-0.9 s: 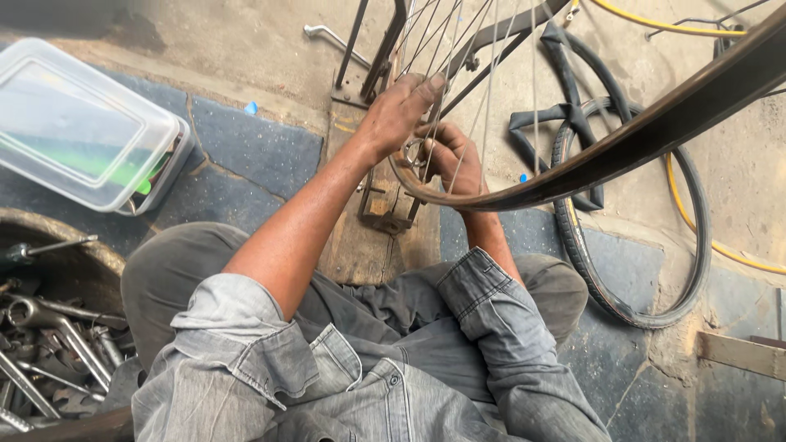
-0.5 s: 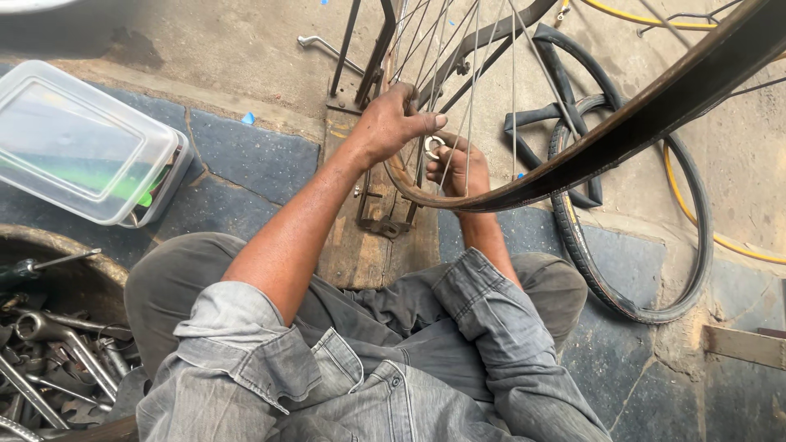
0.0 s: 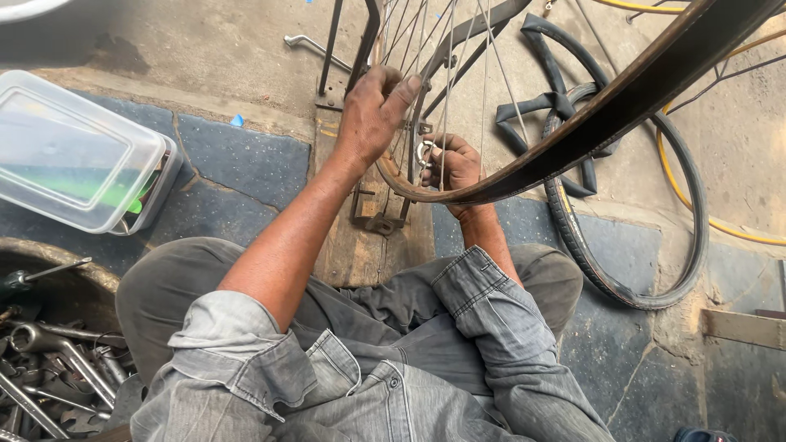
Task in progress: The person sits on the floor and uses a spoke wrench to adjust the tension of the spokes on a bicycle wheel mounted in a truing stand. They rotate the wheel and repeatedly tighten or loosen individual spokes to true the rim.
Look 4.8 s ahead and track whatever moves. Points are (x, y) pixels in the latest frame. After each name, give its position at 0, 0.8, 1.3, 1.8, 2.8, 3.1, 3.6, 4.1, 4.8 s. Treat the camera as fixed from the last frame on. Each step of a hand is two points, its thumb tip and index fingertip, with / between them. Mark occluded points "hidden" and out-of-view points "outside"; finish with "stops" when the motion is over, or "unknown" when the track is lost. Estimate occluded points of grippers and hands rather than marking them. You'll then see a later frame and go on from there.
bicycle wheel with bare metal rim: (528, 98) (512, 129) (508, 128) (507, 127) (530, 101) (521, 100) (474, 121) (443, 94) (417, 56)
small round silver spoke wrench: (426, 153) (411, 163) (420, 160) (414, 164) (409, 163) (408, 163) (412, 163) (419, 168) (428, 176)
left hand: (423, 90)/(396, 78) (445, 133)/(413, 105) (438, 128)/(406, 102) (433, 125)/(405, 102) (433, 127)/(407, 104) (432, 125)/(405, 104) (428, 126)/(406, 103) (418, 125)/(405, 104) (420, 146)/(433, 138)
right hand: (435, 152)/(427, 140) (422, 150)/(419, 147) (427, 149)/(417, 141) (415, 158)/(414, 150) (410, 164)/(405, 140) (409, 165)/(406, 148) (406, 168)/(404, 158) (428, 161)/(411, 142) (443, 175)/(421, 124)

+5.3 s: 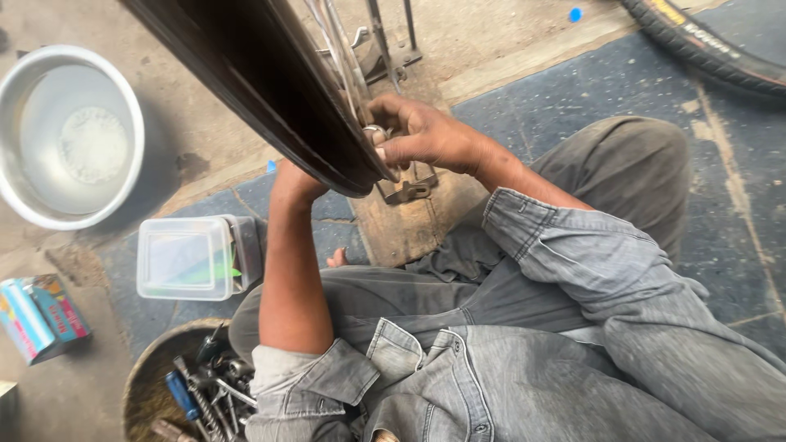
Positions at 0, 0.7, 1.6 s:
bicycle wheel with bare metal rim: (276, 86) (253, 86) (349, 15)
small round silver spoke wrench: (375, 135) (409, 90) hidden
left hand: (369, 146)/(360, 134) (368, 114)/(349, 93) (300, 67)/(309, 66)
right hand: (377, 152)/(361, 118) (408, 81)/(400, 78) (356, 27)/(358, 2)

